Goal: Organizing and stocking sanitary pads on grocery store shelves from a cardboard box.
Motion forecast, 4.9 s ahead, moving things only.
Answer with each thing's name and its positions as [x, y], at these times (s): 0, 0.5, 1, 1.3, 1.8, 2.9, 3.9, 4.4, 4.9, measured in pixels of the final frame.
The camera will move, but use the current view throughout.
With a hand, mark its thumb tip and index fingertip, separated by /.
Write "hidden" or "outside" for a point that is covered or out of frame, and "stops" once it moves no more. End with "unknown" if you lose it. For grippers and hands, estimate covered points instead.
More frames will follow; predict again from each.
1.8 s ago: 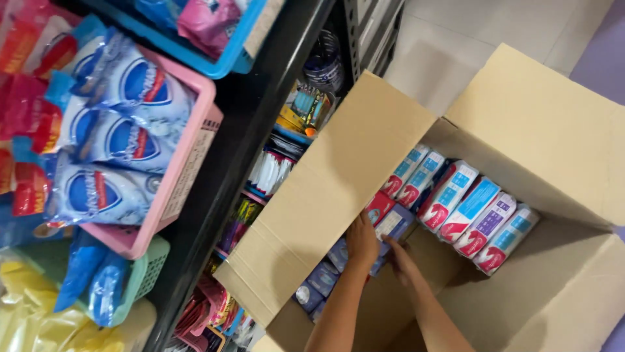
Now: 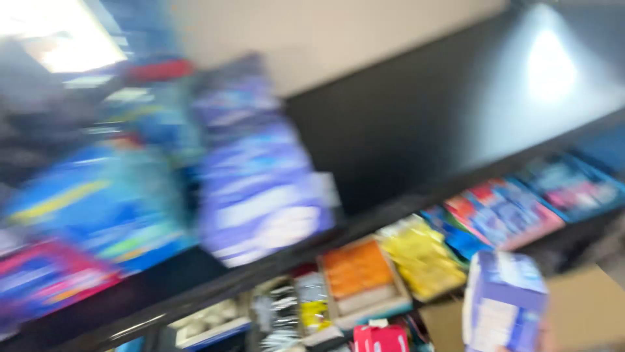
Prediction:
large purple Charmee pack: hidden [270, 99] [266, 105] [261, 98] [251, 88] stops
large red Charmee pack: hidden hidden hidden [172, 116] [267, 126] [237, 113] stops

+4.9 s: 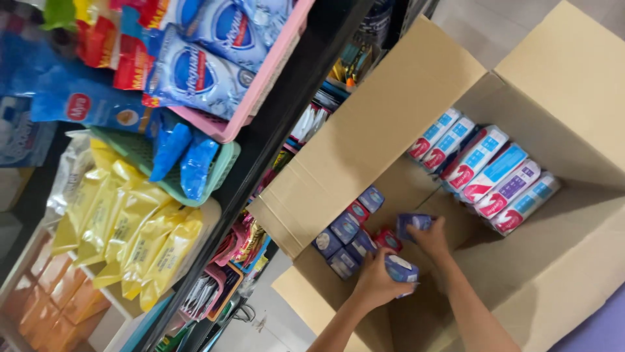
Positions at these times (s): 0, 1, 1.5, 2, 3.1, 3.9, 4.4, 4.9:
small purple Charmee pack: [400, 269] hidden hidden outside hidden hidden hidden hidden

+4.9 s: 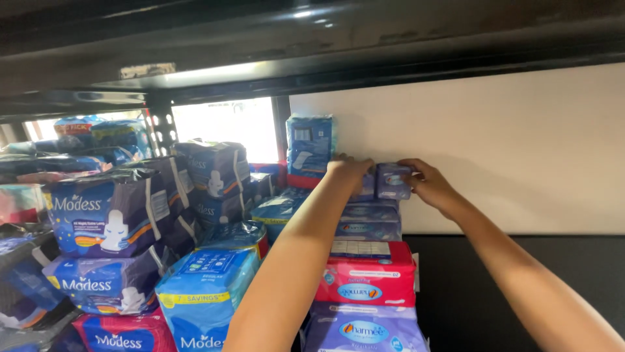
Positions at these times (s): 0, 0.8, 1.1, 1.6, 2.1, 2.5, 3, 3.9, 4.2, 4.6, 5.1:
small purple Charmee pack: [394, 182] [392, 183] [390, 182] [391, 183] [423, 158] [398, 168] [389, 181] [390, 192] stops
small purple Charmee pack: [364, 186] [367, 184] [367, 184] [363, 188] [375, 158] [365, 182] hidden hidden hidden [351, 205] [351, 205]
left hand: [354, 198]/[373, 168] [372, 202]/[371, 160] [357, 185]/[368, 160] [352, 206]/[362, 175] [385, 146]/[366, 145] [377, 172]/[355, 161] [373, 179]/[371, 164] [371, 164]/[373, 160] [430, 190]/[430, 164] unknown
right hand: [402, 179]/[399, 165] [396, 178]/[401, 168] [393, 180]/[400, 167] [398, 180]/[404, 169] [440, 145]/[429, 146] [411, 165]/[415, 150] [396, 181]/[407, 170] [408, 185]/[426, 177] [486, 226]/[479, 223] outside unknown

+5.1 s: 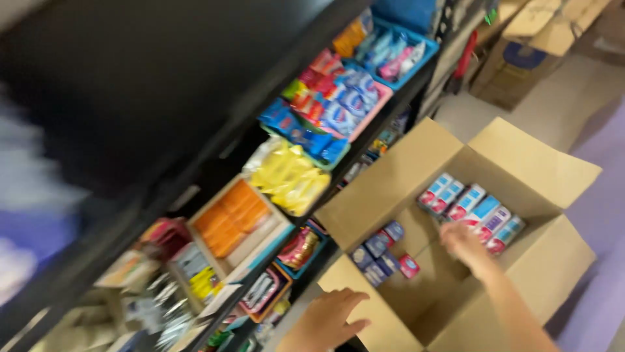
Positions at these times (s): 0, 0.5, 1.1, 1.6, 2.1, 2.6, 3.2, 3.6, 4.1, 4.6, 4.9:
small purple Charmee pack: [388, 263] [404, 251] [421, 245] [400, 215] [267, 159] outside outside stops
small purple Charmee pack: [377, 244] [387, 239] [395, 236] [343, 228] [85, 308] outside outside stops
small purple Charmee pack: [375, 275] [375, 275] [375, 275] [375, 275] [375, 275] [375, 275] [375, 275] [375, 275] [388, 267] [398, 260] [436, 218]
left hand: [366, 324]/[364, 297] [388, 259]/[395, 242] [401, 253]/[389, 228] [342, 231]/[332, 216] [107, 336]/[16, 315] outside outside [302, 280]/[301, 260] [377, 263]/[379, 252] [392, 233]/[395, 224] [392, 232]/[393, 228]
right hand: [446, 236]/[442, 235] [408, 283]/[394, 255] [423, 262]/[426, 249] [413, 214]/[398, 202] [297, 168]/[304, 106] outside outside [347, 190]/[337, 178] [388, 290]/[379, 261] [396, 276]/[397, 253] [443, 223]/[434, 224]

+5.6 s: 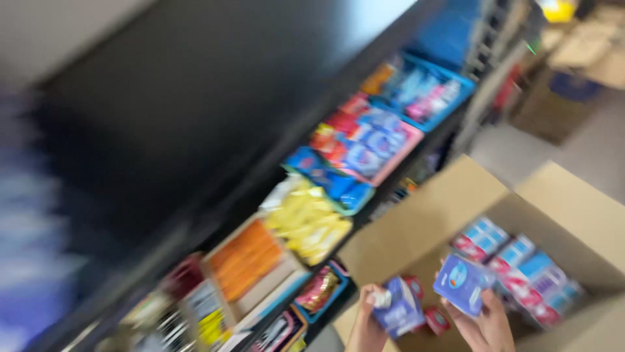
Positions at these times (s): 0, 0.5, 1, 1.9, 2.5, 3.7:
small purple Charmee pack: [464, 285] [288, 335] hidden outside outside outside
small purple Charmee pack: [397, 307] outside outside outside outside outside
left hand: [377, 307]/[377, 293] outside unknown
right hand: [491, 291]/[458, 261] [346, 290]/[324, 241] outside outside outside outside

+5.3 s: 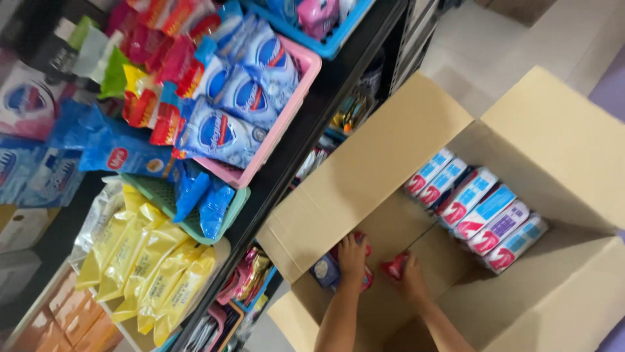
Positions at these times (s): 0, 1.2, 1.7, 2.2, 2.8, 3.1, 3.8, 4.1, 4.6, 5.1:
small red Charmee pack: [395, 267] [152, 302] hidden hidden hidden hidden hidden hidden hidden hidden
right hand: [389, 274]/[404, 253] [255, 244]/[237, 167] unknown

